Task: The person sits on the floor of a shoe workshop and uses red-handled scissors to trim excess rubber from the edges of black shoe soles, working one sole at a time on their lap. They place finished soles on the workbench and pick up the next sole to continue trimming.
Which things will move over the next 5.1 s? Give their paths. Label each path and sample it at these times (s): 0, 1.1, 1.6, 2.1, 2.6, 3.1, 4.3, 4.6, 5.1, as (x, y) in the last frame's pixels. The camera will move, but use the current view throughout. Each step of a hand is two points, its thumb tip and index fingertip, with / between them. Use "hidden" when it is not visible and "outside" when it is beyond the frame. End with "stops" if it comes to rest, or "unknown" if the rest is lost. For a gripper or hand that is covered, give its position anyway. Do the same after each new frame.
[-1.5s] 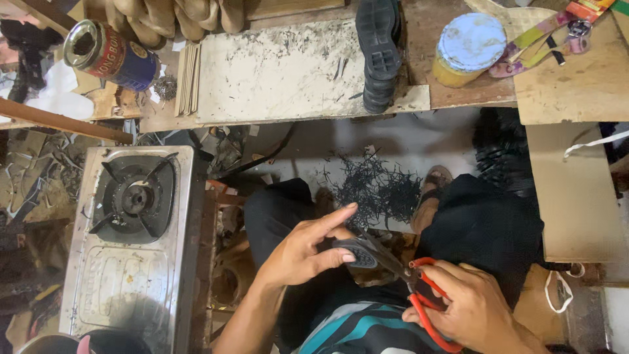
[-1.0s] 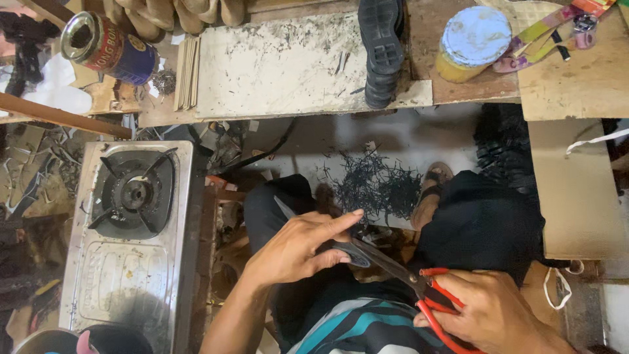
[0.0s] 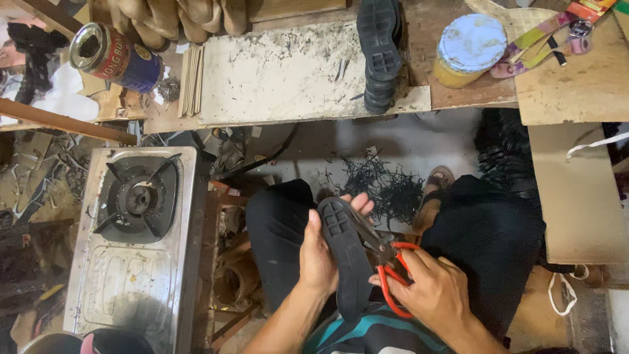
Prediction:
red-handled scissors: (384, 256) (411, 255) (440, 252) (422, 248) (416, 248) (413, 241) (398, 106) (395, 85) (402, 85)
black rubber shoe sole: (348, 256) (333, 270) (342, 193) (377, 36) (374, 31) (379, 23) hidden hidden hidden
stack of black soles: (379, 55) (379, 55) (379, 55) (379, 55) (379, 55) (391, 55) (319, 49) (320, 46) (294, 44)
left hand: (310, 210)/(349, 196) (334, 223)/(364, 243) (328, 198)/(311, 168) (376, 66)/(354, 58) (357, 42)/(343, 39) (401, 27)/(398, 53) (335, 63)/(311, 41) (337, 61)/(311, 42) (309, 58)/(288, 23)
right hand: (377, 276)/(397, 254) (419, 280)/(430, 249) (437, 280)/(438, 263) (418, 266)/(433, 242) (412, 267)/(428, 245) (409, 262)/(422, 237) (397, 125)/(415, 113) (390, 102)/(411, 87) (420, 210)/(429, 194)

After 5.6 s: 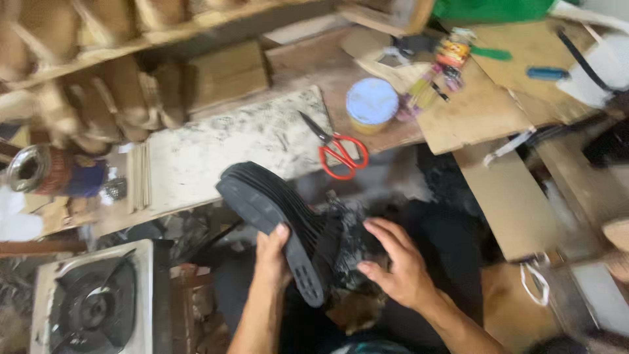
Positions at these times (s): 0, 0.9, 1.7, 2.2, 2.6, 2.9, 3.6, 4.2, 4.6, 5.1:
stack of black soles: (280, 228) (407, 275) (513, 333) (494, 289) (490, 288) (487, 287) (498, 277) stops
left hand: (284, 228)/(290, 205) (379, 257)/(384, 257) (440, 287)/(446, 269) (411, 291)/(414, 283) (437, 302)/(437, 290) (451, 301)/(454, 286) (436, 278)/(449, 255) (408, 253)/(414, 239) (429, 283)/(426, 272) (425, 282)/(421, 270)
right hand: (363, 264)/(370, 224) outside/(426, 296) (530, 315)/(513, 308) (520, 272)/(507, 273) (506, 265)/(496, 270) (510, 267)/(502, 273) outside outside outside outside

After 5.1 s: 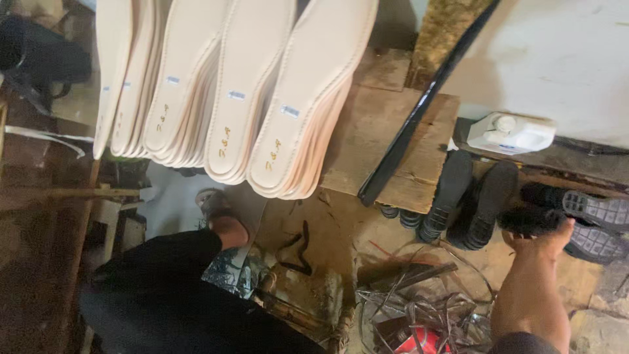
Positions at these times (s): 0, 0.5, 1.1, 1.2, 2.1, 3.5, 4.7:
stack of black soles: (568, 234) (559, 234) (563, 220) (561, 219) (563, 222) (502, 273) outside
left hand: (248, 248)/(248, 236) (249, 247)/(249, 235) (250, 247)/(249, 234) (251, 246)/(250, 233) (252, 247)/(250, 231) (157, 296)/(155, 259) outside/(80, 329)
right hand: (595, 194)/(556, 173) (610, 187)/(563, 141) (595, 192)/(562, 177) (596, 198)/(562, 177) (593, 194)/(558, 171) (557, 204)/(540, 186) (186, 311)/(174, 268)

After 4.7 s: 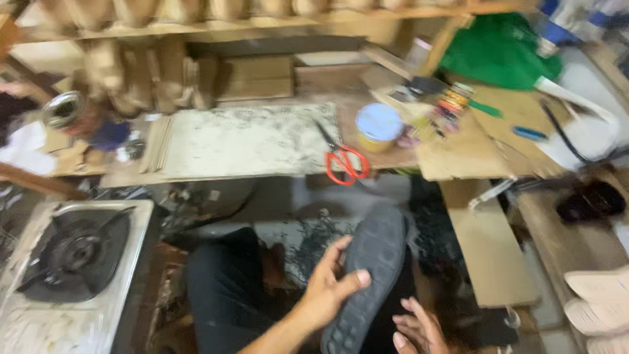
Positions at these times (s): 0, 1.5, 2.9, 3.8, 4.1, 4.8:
red-handled scissors: (338, 154) (335, 151) (341, 296) (324, 294) (327, 303) (312, 273)
stack of black soles: (369, 280) (244, 135) stops
black rubber shoe sole: hidden (223, 194) (244, 228) (255, 249) (262, 248) (268, 261)
left hand: (365, 276)/(355, 239) (225, 221)/(241, 207) (261, 246)/(253, 226) (276, 268)/(272, 243) (269, 266)/(272, 245) (259, 257)/(255, 236)
right hand: (389, 318)/(405, 285) (349, 180)/(354, 158) (340, 326)/(341, 313) (332, 336)/(333, 306) (332, 333)/(331, 311) (314, 305)/(323, 269)

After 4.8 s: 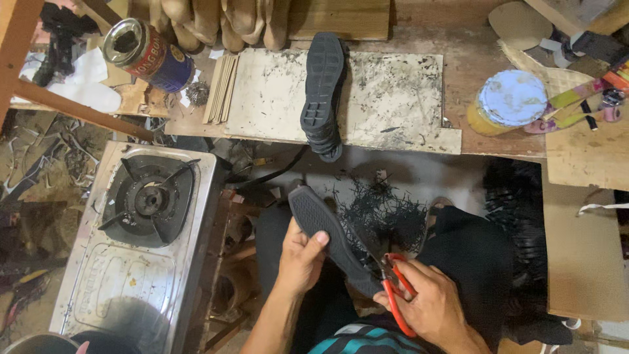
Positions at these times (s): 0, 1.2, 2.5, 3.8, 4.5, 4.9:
red-handled scissors: (386, 271) (383, 269) (408, 278) (411, 256) (389, 267) (389, 274)
black rubber shoe sole: (331, 239) (345, 258) (341, 253) (351, 238) (316, 225) (310, 225)
left hand: (324, 235)/(319, 208) (341, 256)/(341, 229) (334, 250)/(338, 241) (355, 254)/(364, 234) (326, 235)/(321, 216) (321, 236)/(314, 217)
right hand: (377, 295)/(390, 259) (377, 297)/(382, 269) (401, 313)/(410, 278) (390, 280)/(395, 265) (374, 297)/(392, 256) (373, 303)/(392, 266)

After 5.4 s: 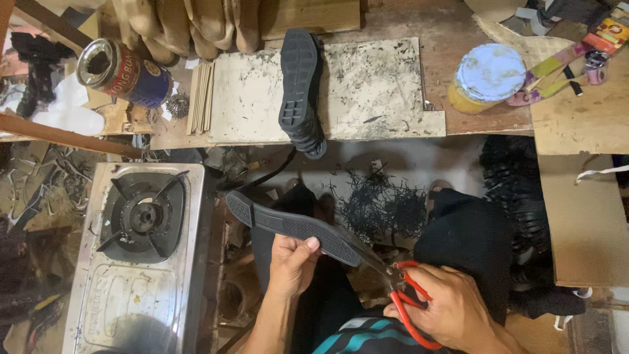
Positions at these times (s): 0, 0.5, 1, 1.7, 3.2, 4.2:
red-handled scissors: (395, 276) (394, 279) (399, 283) (393, 268) (450, 267) (397, 278)
black rubber shoe sole: (293, 227) (299, 233) (310, 238) (336, 242) (314, 215) (315, 233)
left hand: (313, 240)/(304, 223) (319, 249)/(312, 228) (328, 259)/(323, 238) (323, 241)/(323, 224) (302, 222)/(286, 208) (341, 261)/(345, 241)
right hand: (388, 308)/(396, 275) (386, 312)/(396, 279) (393, 313)/(404, 288) (382, 297)/(399, 274) (446, 299)/(455, 268) (388, 317)/(399, 272)

